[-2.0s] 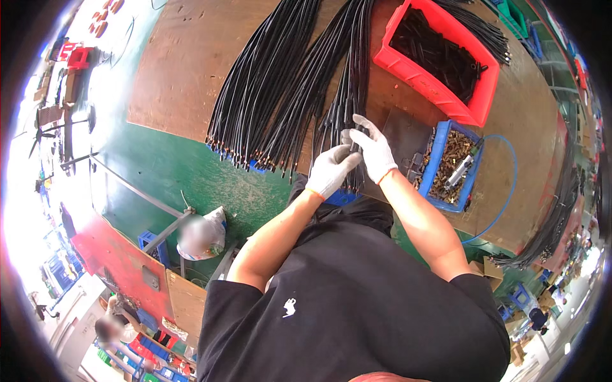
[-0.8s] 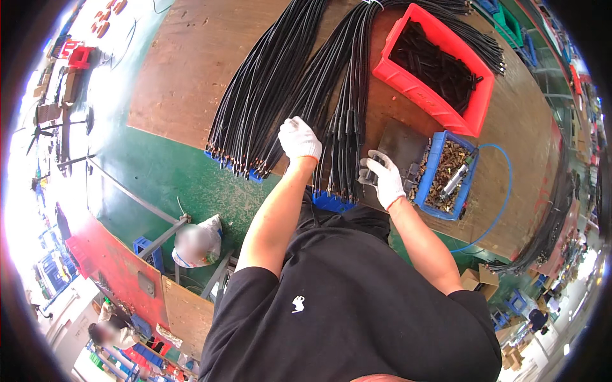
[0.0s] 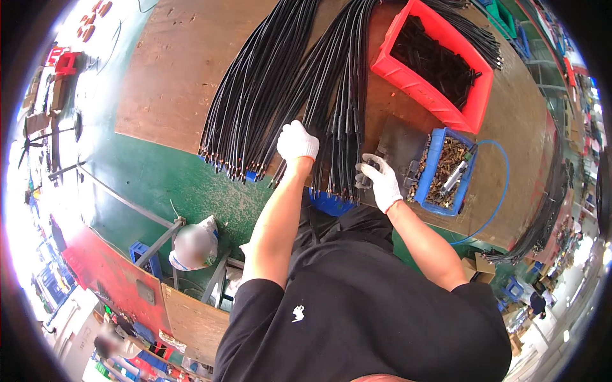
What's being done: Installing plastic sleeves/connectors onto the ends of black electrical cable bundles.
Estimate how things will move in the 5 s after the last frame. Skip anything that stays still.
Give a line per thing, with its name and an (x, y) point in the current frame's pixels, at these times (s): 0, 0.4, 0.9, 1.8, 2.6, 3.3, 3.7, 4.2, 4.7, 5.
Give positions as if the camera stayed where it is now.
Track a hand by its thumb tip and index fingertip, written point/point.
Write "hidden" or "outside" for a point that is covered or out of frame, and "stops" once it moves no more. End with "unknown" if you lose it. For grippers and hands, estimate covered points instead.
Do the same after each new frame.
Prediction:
bundle of black cables: (337, 65) (336, 70) (331, 72) (343, 73) (336, 69) (334, 77) stops
handful of black plastic sleeves: (364, 176) (350, 183) (322, 176) (323, 207) (320, 135) (322, 176) (318, 200) (322, 162) hidden hidden
left hand: (305, 134)/(300, 131) (312, 139)/(307, 138) (309, 146)/(314, 144) (317, 147)/(317, 144) (308, 137)/(310, 140) (315, 146)/(313, 144) (320, 147)/(317, 145) (323, 143)/(321, 144) (308, 137)/(305, 142) (304, 144)/(300, 146)
right hand: (367, 165)/(367, 156) (355, 170)/(360, 162) (315, 178)/(319, 169) (313, 216)/(314, 203) (315, 133)/(324, 131) (318, 178)/(319, 170) (312, 209)/(319, 193) (316, 167)/(322, 161) (340, 108)/(343, 104) (398, 96)/(404, 91)

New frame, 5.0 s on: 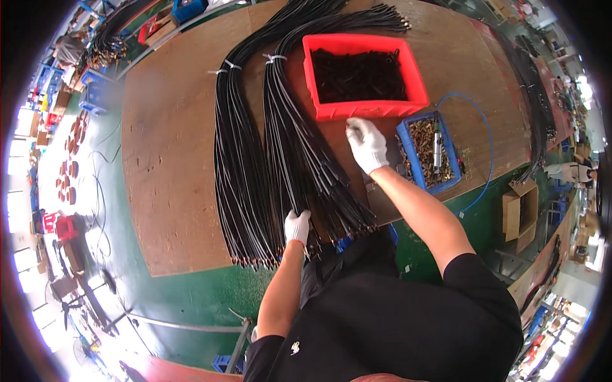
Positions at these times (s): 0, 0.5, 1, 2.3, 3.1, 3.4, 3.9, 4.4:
handful of black plastic sleeves: hidden hidden hidden (349, 134) (326, 209) (331, 204) (345, 236) (344, 243)
left hand: (307, 212)/(306, 215) (308, 216)/(308, 215) (307, 217)/(307, 217) (306, 207)/(307, 212) (314, 206)/(315, 204) (306, 207)/(313, 209) (314, 208)/(315, 207) (319, 208)/(318, 206)
right hand: (349, 130)/(350, 123) (347, 95)/(345, 72) (345, 91)/(336, 77) (345, 144)/(346, 138) (322, 206)/(321, 204) (327, 205)/(325, 202) (341, 247)/(340, 235) (343, 256)/(340, 248)

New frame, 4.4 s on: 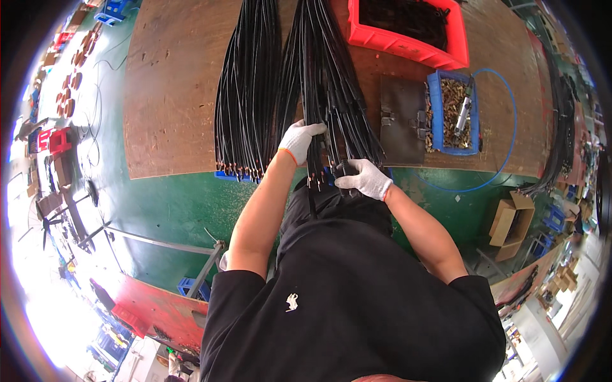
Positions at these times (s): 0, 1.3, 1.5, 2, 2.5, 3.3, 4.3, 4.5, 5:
handful of black plastic sleeves: (344, 170) (340, 126) (342, 162) (349, 187) (339, 176) (327, 99) (341, 141) (350, 160) (365, 187)
left hand: (326, 125)/(326, 123) (317, 126)/(316, 127) (325, 124)/(324, 125) (330, 124)/(329, 123) (333, 127)/(331, 126) (308, 120)/(316, 125) (325, 125)/(327, 126) (327, 126)/(330, 125) (333, 124)/(333, 127)
right hand: (339, 183)/(337, 174) (331, 134)/(335, 134) (337, 173)/(340, 166) (347, 201)/(350, 191) (330, 182)/(331, 181) (322, 92)/(323, 89) (338, 146)/(340, 141) (345, 166)/(343, 163) (363, 195)/(363, 183)

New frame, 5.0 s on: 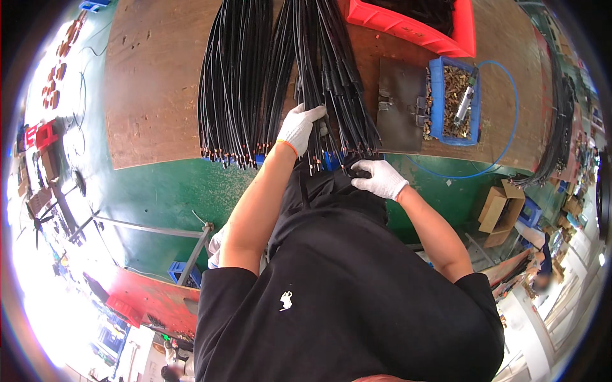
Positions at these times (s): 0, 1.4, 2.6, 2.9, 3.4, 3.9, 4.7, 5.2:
handful of black plastic sleeves: (359, 174) (331, 105) (356, 169) (356, 168) (327, 99) (326, 109) (345, 136) (352, 157)
left hand: (327, 107)/(327, 110) (322, 105)/(324, 109) (329, 109)/(328, 107) (331, 109)/(329, 107) (313, 100)/(315, 110) (312, 102)/(317, 112) (315, 102)/(314, 104) (331, 105)/(330, 104)
right hand: (357, 183)/(356, 169) (329, 93)/(328, 94) (352, 176)/(352, 163) (351, 176)/(351, 166) (321, 100)/(323, 100) (326, 98)/(322, 100) (346, 132)/(343, 131) (350, 165)/(349, 151)

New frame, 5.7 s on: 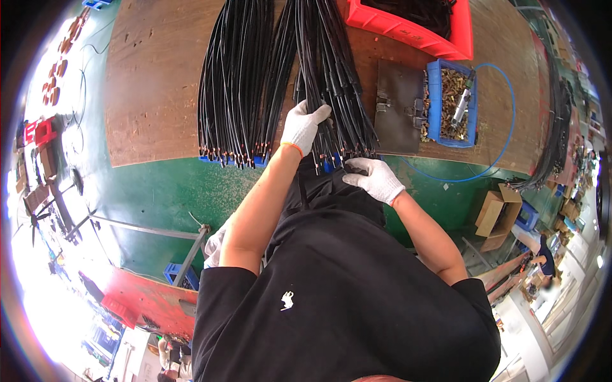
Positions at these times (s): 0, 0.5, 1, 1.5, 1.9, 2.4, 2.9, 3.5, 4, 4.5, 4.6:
bundle of black cables: (313, 43) (313, 43) (307, 43) (317, 30) (310, 35) (316, 35) (310, 38) (312, 36) (309, 37) (307, 33) (311, 32)
handful of black plastic sleeves: (353, 171) (326, 111) hidden hidden hidden hidden hidden hidden hidden hidden hidden
handful of black plastic sleeves: hidden hidden hidden hidden hidden hidden hidden hidden (397, 7) outside (383, 26)
left hand: (333, 107)/(330, 106) (317, 107)/(318, 111) (303, 108)/(294, 108) (302, 98)/(292, 105) (298, 100)/(289, 96) (299, 102)/(294, 99) (297, 105)/(292, 103) (295, 105)/(289, 101) (295, 104)/(288, 101) (295, 101)/(293, 103) (297, 98)/(295, 103)
right hand: (349, 178)/(350, 164) (323, 112)/(329, 107) (331, 87)/(327, 85) (384, 120)/(380, 116) (397, 62)/(396, 57) (423, 21)/(437, 31) (403, 19)/(414, 8) outside/(409, 7) outside outside (386, 26)/(390, 20)

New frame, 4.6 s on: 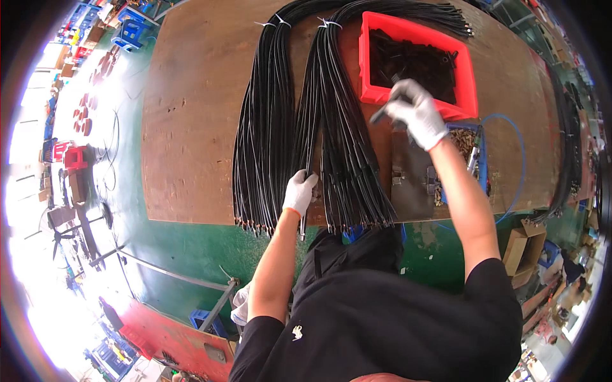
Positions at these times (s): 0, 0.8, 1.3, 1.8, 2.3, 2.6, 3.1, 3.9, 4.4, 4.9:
bundle of black cables: (329, 111) (333, 109) (332, 110) (333, 110) (335, 113) (336, 119) (335, 123) (333, 115) stops
handful of black plastic sleeves: (390, 107) (365, 174) (360, 184) (362, 182) (383, 205) (387, 225) (391, 236) (376, 226) (361, 169) (363, 184)
left hand: (320, 175)/(319, 180) (363, 170)/(360, 168) (352, 164)/(356, 168) (339, 162)/(350, 168) (350, 177)/(350, 176) (358, 179)/(357, 178) (353, 177)/(354, 178) (363, 182)/(362, 182) (335, 182)/(342, 187) (350, 183)/(350, 185)
right hand: (393, 106)/(396, 99) (366, 161)/(366, 160) (363, 167)/(357, 169) (364, 169)/(361, 166) (377, 211)/(377, 204) (383, 235)/(384, 222) (387, 247)/(389, 232) (368, 225)/(367, 222) (346, 157)/(352, 163) (353, 180)/(354, 179)

